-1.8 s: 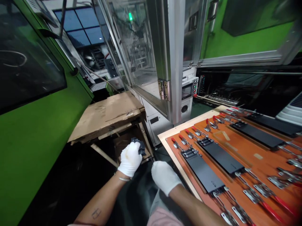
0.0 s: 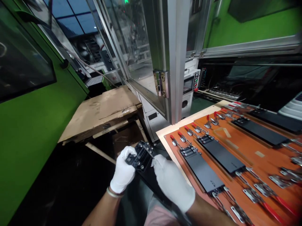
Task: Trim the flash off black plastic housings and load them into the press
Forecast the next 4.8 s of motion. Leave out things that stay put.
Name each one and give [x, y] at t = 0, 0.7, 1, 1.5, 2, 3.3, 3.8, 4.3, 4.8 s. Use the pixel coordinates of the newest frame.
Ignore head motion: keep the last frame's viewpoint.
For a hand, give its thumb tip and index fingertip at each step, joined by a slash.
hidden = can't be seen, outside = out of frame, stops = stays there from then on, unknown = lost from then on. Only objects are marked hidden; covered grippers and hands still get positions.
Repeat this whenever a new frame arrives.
black plastic housing: [149, 171] [150, 171] [149, 169] [154, 173] [152, 173] [149, 163] [146, 165] [133, 150] [126, 149]
thin metal trimming tool: [151, 154] [152, 154] [147, 160] [155, 150] [153, 156] [157, 154] [158, 157] [160, 159] [151, 159]
left hand: [136, 159]/[134, 159] [138, 159]/[136, 160] [138, 158]/[137, 159] [141, 157]/[139, 158] [141, 158]/[139, 159] [134, 153]/[131, 151] [133, 144]/[131, 143] [149, 168]/[146, 173] [144, 167]/[143, 165]
right hand: [157, 162]/[153, 169] [156, 163]/[152, 170] [156, 163]/[152, 171] [160, 159]/[157, 166] [160, 157]/[157, 166] [164, 163]/[157, 165] unknown

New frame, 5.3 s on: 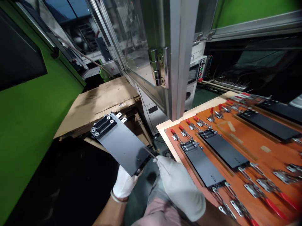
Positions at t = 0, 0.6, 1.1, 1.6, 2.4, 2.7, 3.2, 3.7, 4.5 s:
black plastic housing: [121, 144] [123, 142] [120, 141] [125, 145] [138, 152] [140, 152] [145, 150] [148, 149] [152, 150]
thin metal trimming tool: [151, 154] [149, 156] [139, 171] [148, 164] [153, 172] [153, 171] [157, 170] [158, 169] [156, 170]
left hand: [143, 165]/[144, 160] [143, 163]/[142, 158] [140, 158]/[139, 153] [140, 164]/[137, 166] [139, 171]/[132, 172] [140, 170]/[133, 172] [144, 166]/[137, 169] [147, 164]/[139, 167] [151, 164]/[146, 167]
right hand: [159, 166]/[153, 160] [159, 162]/[153, 161] [150, 176]/[150, 166] [160, 173]/[150, 168] [167, 168]/[166, 174] [170, 169]/[166, 175] [178, 168]/[167, 174] [181, 169]/[168, 174] [175, 168]/[164, 171]

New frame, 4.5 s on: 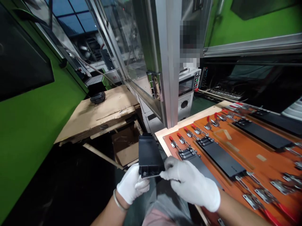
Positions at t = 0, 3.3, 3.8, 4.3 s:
black plastic housing: [150, 156] hidden [121, 149] [120, 148]
thin metal trimming tool: [153, 176] [151, 162] [150, 160] [147, 162]
right hand: [172, 174]/[162, 177] [166, 165]/[157, 168] [165, 169]/[154, 169] [163, 172]/[151, 170]

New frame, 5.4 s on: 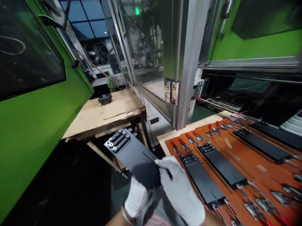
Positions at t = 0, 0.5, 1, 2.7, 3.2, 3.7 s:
black plastic housing: [134, 159] [148, 176] [181, 184] [262, 155] [259, 155] [264, 153]
thin metal trimming tool: [152, 160] [158, 148] [201, 185] hidden outside outside
left hand: [148, 176]/[149, 171] [151, 184]/[156, 180] [171, 161]/[174, 163] [275, 177]/[272, 178] [270, 176]/[267, 175] [273, 172]/[278, 175]
right hand: [163, 171]/[153, 166] [158, 152]/[156, 148] [190, 187]/[190, 188] unknown

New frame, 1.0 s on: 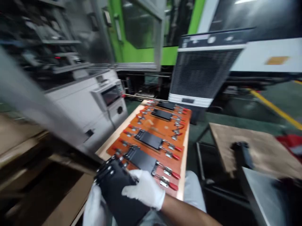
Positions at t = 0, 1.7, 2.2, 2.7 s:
black plastic housing: [120, 191] [145, 133] [146, 133] [150, 129]
thin metal trimming tool: [134, 178] hidden [168, 171] [167, 169]
left hand: [105, 178]/[113, 175] [152, 144]/[154, 144] [152, 143]/[153, 142] [156, 138]/[158, 138]

